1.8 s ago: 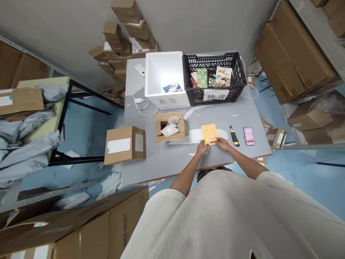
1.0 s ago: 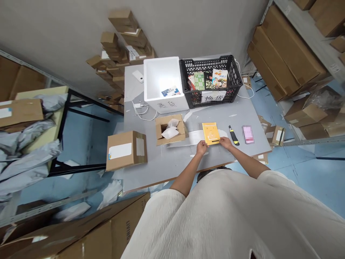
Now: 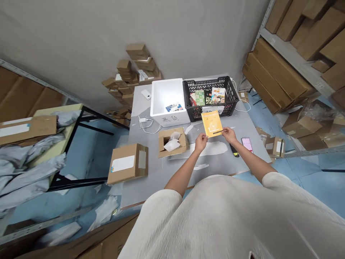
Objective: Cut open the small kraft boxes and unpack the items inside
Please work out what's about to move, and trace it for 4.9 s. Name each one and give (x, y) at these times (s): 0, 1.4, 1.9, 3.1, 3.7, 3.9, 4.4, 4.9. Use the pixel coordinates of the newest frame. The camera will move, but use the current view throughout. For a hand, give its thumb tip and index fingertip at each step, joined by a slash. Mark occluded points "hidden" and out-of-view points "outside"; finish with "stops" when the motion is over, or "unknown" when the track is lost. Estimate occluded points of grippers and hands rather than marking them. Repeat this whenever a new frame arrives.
yellow packet: (212, 123) (217, 97) stops
small open kraft box with white wrapping: (172, 142) (172, 142) (173, 142) (178, 140) (180, 140) (180, 140) (190, 136) (225, 131)
left hand: (208, 136)/(206, 137) (203, 130)/(202, 128) (181, 143)/(179, 139) (166, 147)/(163, 142) (167, 149)/(166, 148) (166, 150)/(165, 148) (175, 147)/(175, 144) (213, 139)/(213, 132)
right hand: (222, 132)/(221, 130) (214, 126)/(214, 125) (197, 138)/(197, 136) (184, 143)/(187, 137) (187, 146)/(187, 141) (187, 146)/(188, 140) (197, 144)/(199, 138) (237, 143)/(238, 138)

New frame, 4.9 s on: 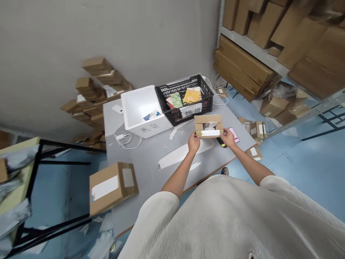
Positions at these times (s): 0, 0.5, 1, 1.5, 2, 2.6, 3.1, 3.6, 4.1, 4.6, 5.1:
small open kraft box with white wrapping: (209, 127) (248, 123) (245, 123) (245, 123) (245, 123) hidden hidden hidden hidden hidden hidden
taped kraft box with white labels: (113, 187) (113, 187) (113, 187) (113, 187) (113, 187) (113, 187) (120, 181) (128, 180) (149, 162) (185, 144) (190, 145)
left hand: (198, 136)/(197, 130) (238, 126)/(237, 118) (235, 133)/(237, 127) (222, 137)/(223, 131) (197, 148)/(196, 142) (145, 184)/(144, 175) (108, 206)/(103, 198) (122, 197)/(113, 196) (146, 179)/(140, 175) (184, 158)/(179, 153) (190, 160)/(184, 153)
right hand: (221, 134)/(222, 130) (260, 133)/(261, 129) (257, 137)/(255, 134) (240, 137)/(237, 135) (213, 141)/(210, 140) (163, 171)/(161, 170) (132, 193)/(130, 188) (132, 192)/(132, 179) (156, 173)/(154, 163) (195, 153)/(194, 145) (199, 147)/(196, 139)

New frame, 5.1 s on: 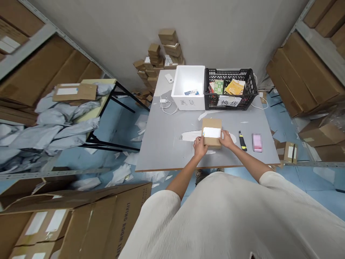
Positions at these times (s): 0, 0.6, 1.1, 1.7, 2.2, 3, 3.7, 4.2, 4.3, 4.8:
taped kraft box with white labels: (212, 132) (211, 133) (211, 134) (211, 139) (211, 139) (212, 135) (213, 137) (211, 134) (211, 136) (211, 142)
left hand: (207, 145)/(205, 136) (209, 146)/(210, 146) (202, 141)/(203, 139) (202, 141)/(198, 129) (202, 138)/(196, 128) (202, 138)/(200, 136) (203, 140)/(197, 131) (202, 136)/(194, 128) (198, 134)/(193, 130) (200, 143)/(196, 139)
right hand: (220, 138)/(220, 130) (216, 132)/(216, 121) (225, 134)/(226, 131) (223, 142)/(227, 132) (222, 141)/(228, 130) (224, 137)/(226, 136) (224, 140)/(229, 132) (222, 139)/(227, 130) (224, 136)/(227, 132) (223, 141)/(226, 141)

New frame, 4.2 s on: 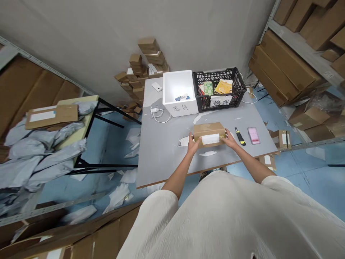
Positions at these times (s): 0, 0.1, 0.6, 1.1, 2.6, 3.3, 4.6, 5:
taped kraft box with white labels: (209, 135) (209, 136) (210, 142) (210, 142) (210, 138) (215, 132) (205, 131) (210, 130)
left hand: (200, 138)/(191, 131) (197, 136)/(191, 134) (199, 145)/(194, 142) (201, 145)/(193, 135) (197, 139)/(194, 137) (202, 138)/(200, 134) (199, 135)/(198, 129) (209, 133)/(209, 127)
right hand: (221, 137)/(223, 127) (222, 134)/(224, 130) (221, 140)/(224, 138) (221, 140)/(224, 132) (221, 134)/(223, 135) (227, 127)/(228, 126) (213, 131)/(214, 124) (219, 127)/(219, 122)

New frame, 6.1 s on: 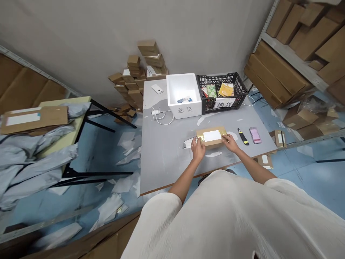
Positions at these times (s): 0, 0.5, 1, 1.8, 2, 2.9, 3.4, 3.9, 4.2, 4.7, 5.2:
black and yellow utility knife: (243, 137) (243, 137) (241, 134) (239, 134) (239, 134) (212, 133) (208, 134) (208, 133) (208, 133) (211, 133) (222, 132)
left hand: (203, 145)/(202, 138) (210, 143)/(211, 138) (210, 141)/(209, 136) (208, 142)/(207, 137) (208, 142)/(207, 137) (205, 148)/(206, 140) stops
right hand: (223, 141)/(222, 136) (231, 136)/(228, 136) (241, 140)/(239, 138) (239, 139)/(239, 136) (239, 137)/(240, 134) (214, 135)/(212, 134) (210, 136)/(209, 135) (210, 135)/(209, 135) (210, 136)/(209, 135) (214, 134)/(212, 134) (226, 131)/(223, 132)

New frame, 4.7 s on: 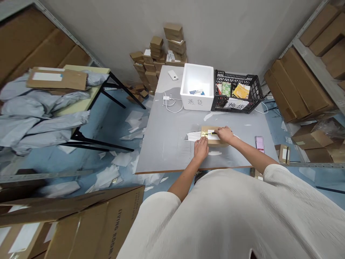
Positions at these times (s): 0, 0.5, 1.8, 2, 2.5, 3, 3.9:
black and yellow utility knife: (216, 132) (227, 134) (239, 137) (238, 137) (232, 135) (239, 141) (238, 141)
left hand: (206, 146)/(209, 138) (206, 145)/(208, 137) (222, 143)/(223, 136) (221, 144)/(223, 135) (221, 145)/(223, 137) (222, 145)/(224, 137) (219, 136)/(224, 129)
right hand: (218, 134)/(216, 134) (231, 134)/(228, 134) (240, 139)/(238, 138) (238, 138)/(237, 138) (234, 137)/(233, 138) (238, 141)/(238, 144) (238, 143)/(235, 139)

